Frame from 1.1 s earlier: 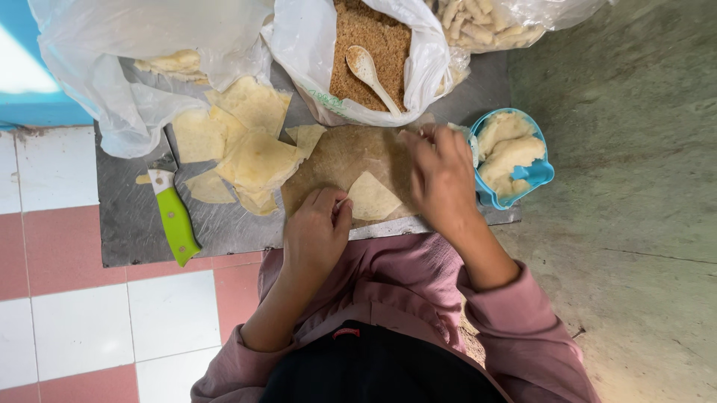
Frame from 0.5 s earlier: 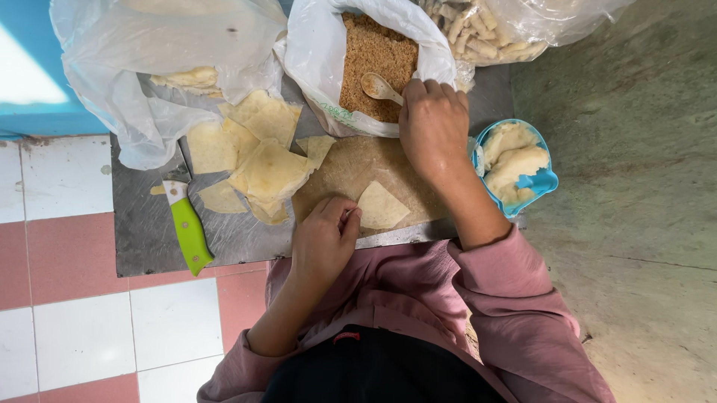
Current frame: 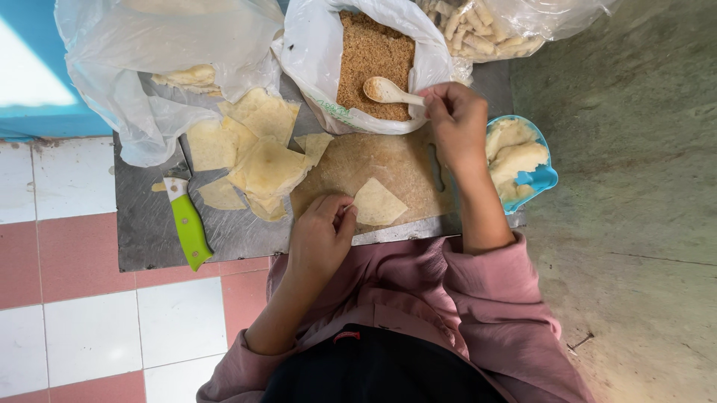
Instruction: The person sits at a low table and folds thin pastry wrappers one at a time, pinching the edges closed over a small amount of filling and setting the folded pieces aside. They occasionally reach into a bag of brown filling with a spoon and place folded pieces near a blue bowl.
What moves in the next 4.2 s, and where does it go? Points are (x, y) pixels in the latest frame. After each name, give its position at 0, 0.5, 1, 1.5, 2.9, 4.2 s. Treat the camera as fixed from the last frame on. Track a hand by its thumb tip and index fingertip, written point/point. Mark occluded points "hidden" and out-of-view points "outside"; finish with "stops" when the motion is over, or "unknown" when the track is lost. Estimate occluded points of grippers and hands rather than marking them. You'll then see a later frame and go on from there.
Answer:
white plastic spoon: (394, 94) (397, 204) (387, 213) (378, 97) (370, 89) (370, 89)
left hand: (351, 209)/(349, 203) (351, 214)/(347, 208) (352, 212)/(352, 202) (362, 212)/(365, 204) (363, 222)/(369, 207) (366, 196)/(362, 192)
right hand: (429, 95)/(423, 95) (434, 218)/(430, 209) (419, 260)/(408, 236) (409, 132)/(409, 105) (390, 232)/(379, 212) (380, 205)/(382, 197)

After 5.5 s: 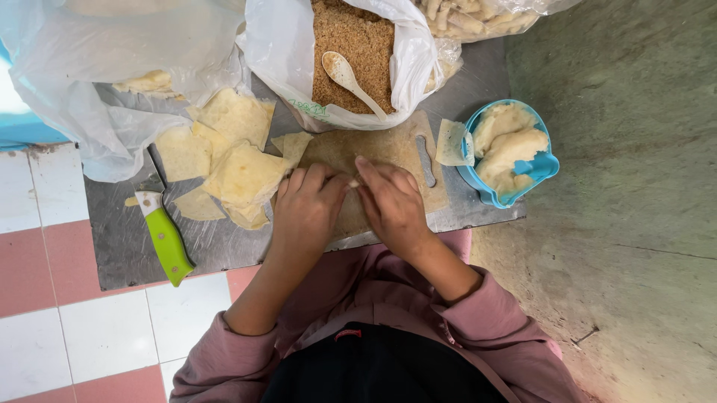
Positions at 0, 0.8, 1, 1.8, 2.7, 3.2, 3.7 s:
small square pastry scrap: (454, 143) (454, 143) (454, 143) (361, 178) (184, 136) hidden hidden
thin pale pastry wrapper: (245, 175) (245, 175) (245, 175) (245, 175) (241, 182) (270, 156) (350, 180)
left hand: (345, 191)/(348, 179) (250, 175)/(219, 154) (247, 176)/(219, 154) (347, 187)/(359, 172) (193, 144)/(184, 123) (265, 163)/(256, 144) (342, 196)/(346, 185)

